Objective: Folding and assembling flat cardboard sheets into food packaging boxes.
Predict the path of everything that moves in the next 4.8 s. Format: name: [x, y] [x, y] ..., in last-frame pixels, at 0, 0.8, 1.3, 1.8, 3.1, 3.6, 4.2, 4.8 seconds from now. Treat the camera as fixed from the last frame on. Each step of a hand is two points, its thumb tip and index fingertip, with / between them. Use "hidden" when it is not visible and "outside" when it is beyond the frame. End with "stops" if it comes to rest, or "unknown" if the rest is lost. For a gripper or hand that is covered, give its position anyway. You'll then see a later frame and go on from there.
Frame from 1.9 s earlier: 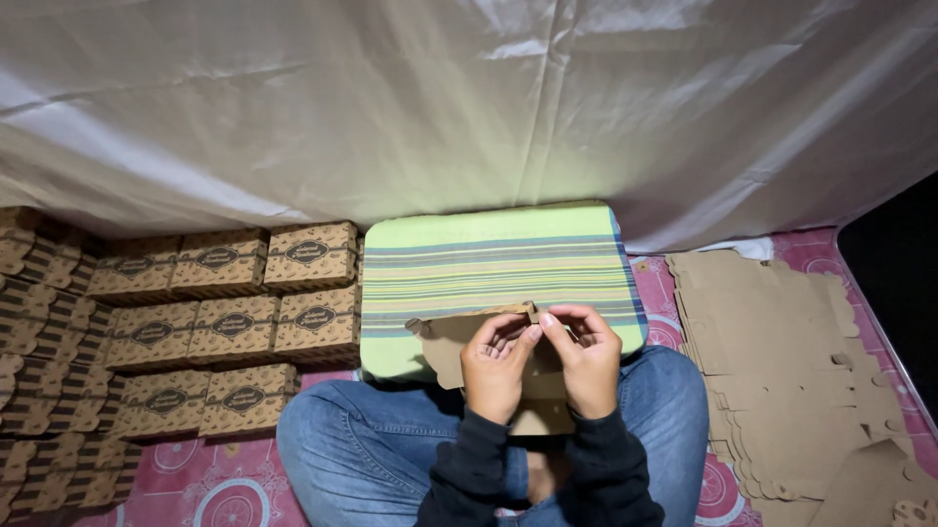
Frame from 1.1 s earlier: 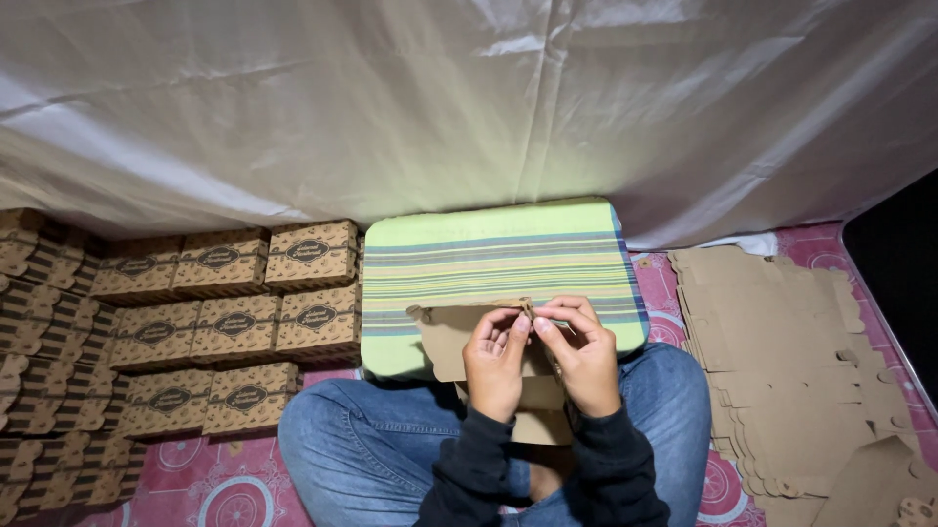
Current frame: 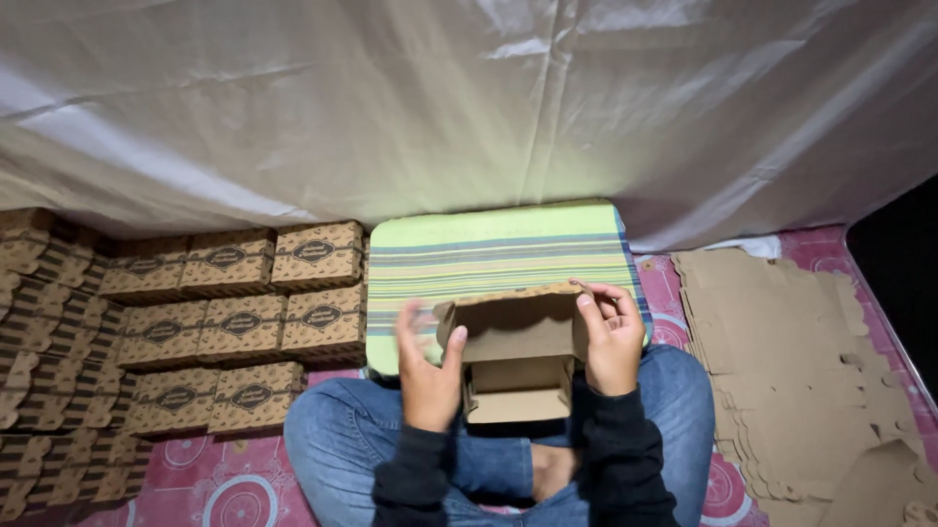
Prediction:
brown printed cardboard food box: [513, 351] [518, 360] [519, 361] [517, 361] [519, 363] [492, 339] [498, 299] [495, 307]
left hand: [446, 328]/[412, 310] [473, 328]/[468, 311] [476, 324]/[477, 319] [477, 326]/[479, 322] [491, 333]/[487, 315] [425, 288]/[416, 273] [435, 288]/[430, 281] [446, 347]/[447, 328]
right hand: [584, 298]/[591, 286] [490, 310]/[493, 300] [492, 325]/[494, 318] [493, 330]/[491, 322] [498, 325]/[501, 315] [555, 277]/[571, 239] [562, 276]/[556, 252] [552, 345]/[539, 315]

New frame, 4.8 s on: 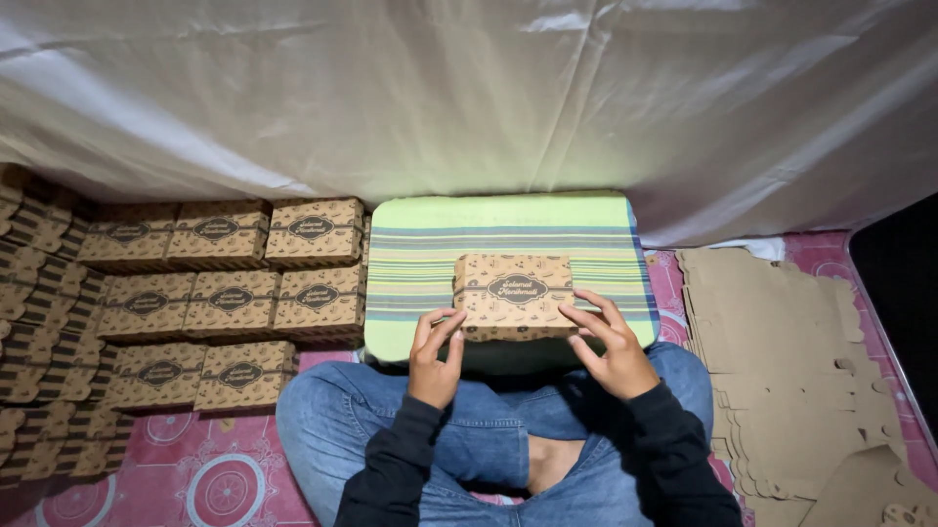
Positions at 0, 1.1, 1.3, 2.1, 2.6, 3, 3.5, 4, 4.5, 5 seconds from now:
brown printed cardboard food box: [514, 296] [517, 287] [516, 288] [495, 311] [306, 385] [133, 467] [151, 441] [128, 438] [152, 416] [152, 416]
left hand: [460, 333]/[462, 313] [475, 323]/[460, 306] [473, 314]/[459, 307] [466, 331]/[435, 321] [303, 416]/[278, 393] [100, 507]/[87, 508] [127, 471]/[120, 515] [178, 448]/[134, 459] [245, 361]/[224, 348] [498, 290]/[480, 250]
right hand: [572, 338]/[561, 307] [552, 335]/[559, 306] [553, 325]/[557, 305] [551, 347]/[555, 322] [461, 401]/[454, 363] [510, 376]/[496, 355] [516, 372]/[504, 362] [516, 369]/[505, 361] [512, 347]/[510, 333] [566, 279]/[581, 242]

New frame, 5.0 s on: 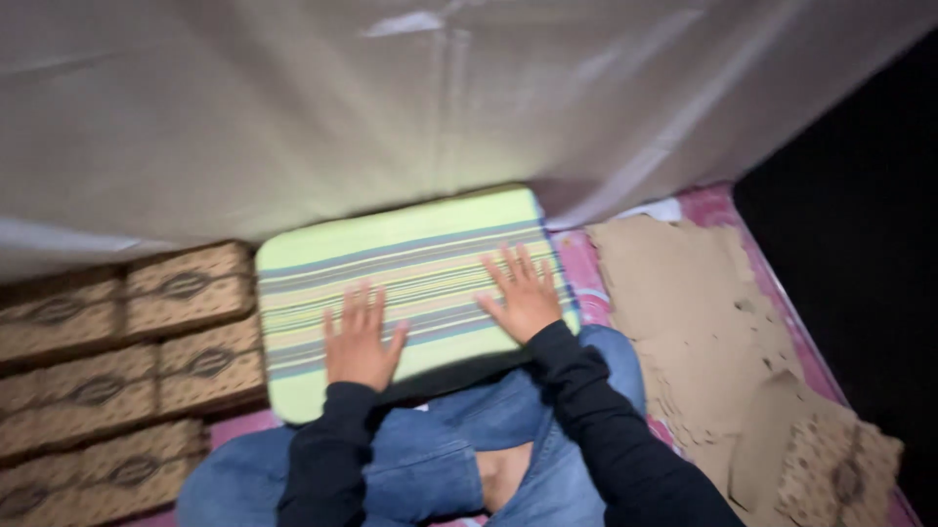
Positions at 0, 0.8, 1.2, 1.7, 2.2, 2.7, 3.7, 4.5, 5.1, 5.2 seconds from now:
brown die-cut cardboard box blank: [677, 285] [684, 277] [743, 294] [624, 223] [394, 355] [399, 317] [402, 317] [384, 323] [417, 321] [417, 319]
left hand: [409, 326]/[381, 286] [410, 322]/[385, 286] [405, 325]/[378, 288] [344, 318]/[348, 297] [306, 359]/[298, 333] [307, 325]/[284, 303] [325, 370]/[298, 346] [317, 384]/[286, 356] [463, 416]/[451, 401] [423, 426]/[407, 414]
right hand: [479, 298]/[486, 256] [658, 296]/[659, 296] [760, 298]/[756, 300] [553, 333]/[547, 314] [461, 372]/[457, 353] [534, 316]/[548, 298] [527, 300]/[536, 274] [515, 280]/[510, 259] [525, 314]/[531, 291] [548, 355]/[563, 338]

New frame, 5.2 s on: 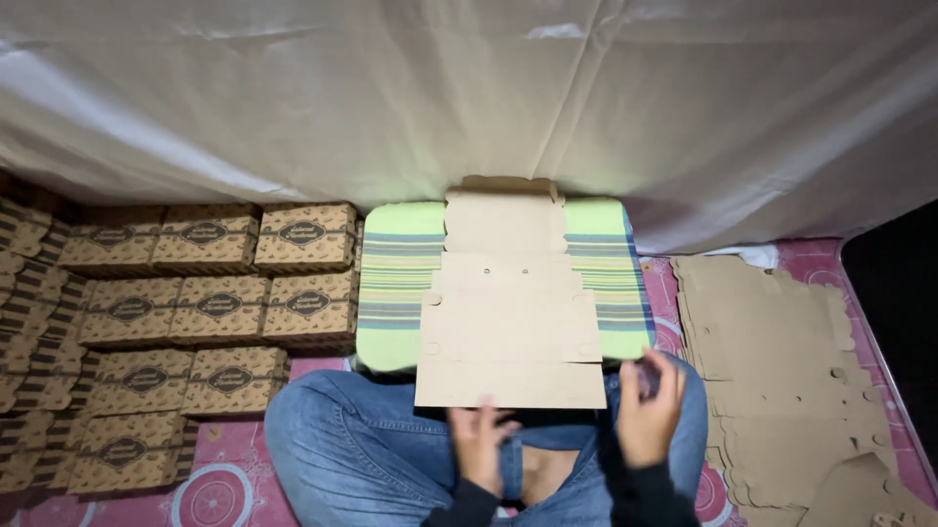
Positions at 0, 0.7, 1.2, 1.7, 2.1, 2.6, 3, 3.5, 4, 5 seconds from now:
left hand: [487, 399]/[472, 385] [468, 400]/[459, 383] [466, 365]/[461, 350] [465, 368]/[461, 357] [436, 377]/[416, 366] [447, 374]/[454, 371] [462, 368]/[465, 367] [462, 367]/[467, 365] [458, 369]/[464, 364] [554, 384]/[540, 360]
right hand: [627, 365]/[645, 353] [578, 385]/[584, 373] [578, 355]/[579, 337] [476, 398]/[475, 380] [471, 394]/[470, 381] [474, 388]/[482, 382] [471, 385]/[476, 378] [474, 392]/[470, 374] [480, 388]/[480, 373] [629, 353]/[644, 340]

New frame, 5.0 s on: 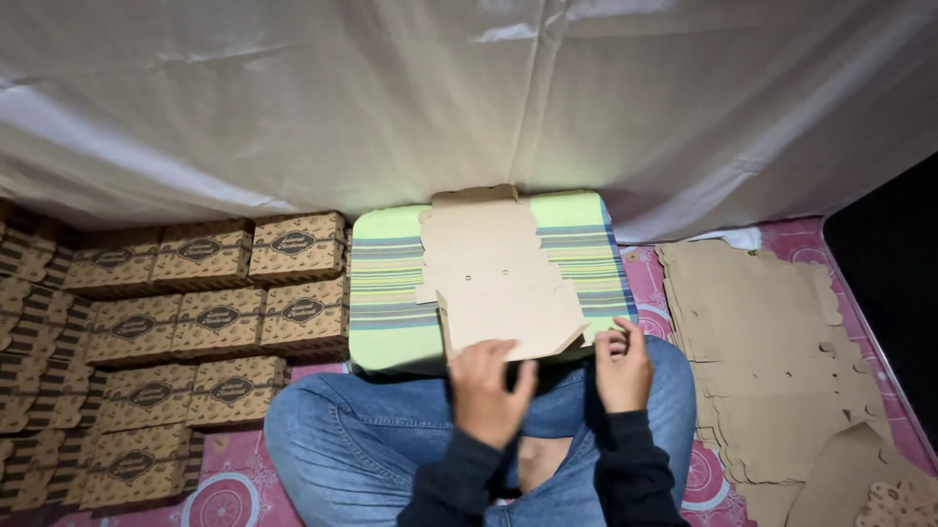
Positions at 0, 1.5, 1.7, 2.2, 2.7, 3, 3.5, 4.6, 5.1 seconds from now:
left hand: [529, 366]/[513, 345] [552, 357]/[552, 326] [556, 358]/[551, 326] [545, 361]/[548, 331] [443, 302]/[412, 284] [446, 312]/[406, 277] [439, 308]/[435, 270] [449, 301]/[447, 292] [478, 296]/[474, 291]
right hand: [605, 335]/[618, 321] [553, 344]/[558, 331] [562, 341]/[557, 338] [555, 352]/[553, 344] [567, 300]/[578, 286] [526, 290]/[563, 259] [536, 302]/[531, 264] [528, 289]/[529, 276] [525, 293]/[527, 281]

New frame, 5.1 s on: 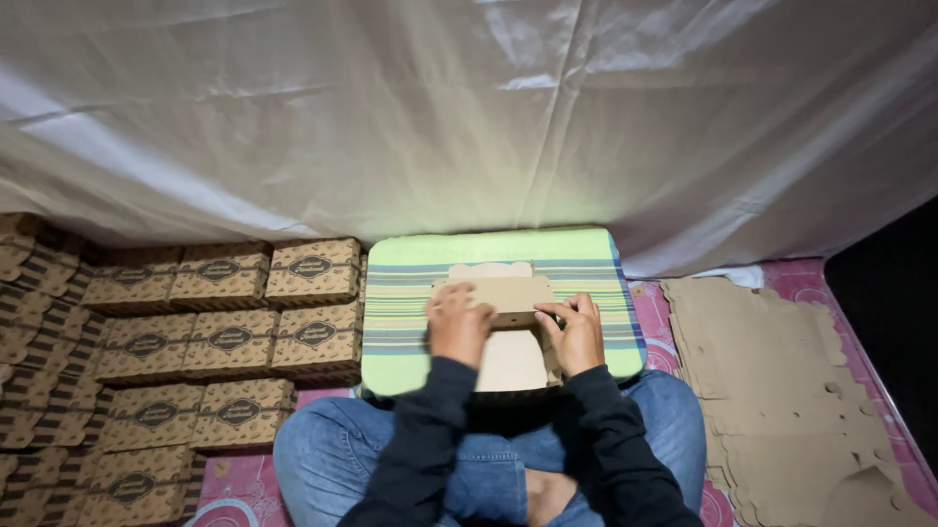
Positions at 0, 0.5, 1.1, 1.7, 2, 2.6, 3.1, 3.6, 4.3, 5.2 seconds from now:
brown die-cut cardboard box blank: [501, 325] [490, 329] [500, 333] [510, 334] [517, 336] [505, 332] [514, 323] [516, 325] [514, 327] [505, 327]
left hand: [492, 319]/[488, 314] [454, 354]/[452, 317] [454, 345]/[435, 325] [457, 346]/[453, 339] [464, 350]/[461, 341] [463, 342]/[458, 335] [571, 310]/[553, 314] [554, 321]/[553, 322] [558, 329]/[551, 324] [553, 331]/[548, 328]
right hand: [538, 318]/[541, 306] [487, 329]/[491, 322] [468, 346]/[467, 340] [469, 356]/[468, 344] [477, 348]/[474, 345] [545, 328]/[548, 324] [573, 340]/[572, 333] [576, 330]/[569, 332] [570, 332]/[565, 330] [568, 332]/[564, 330]

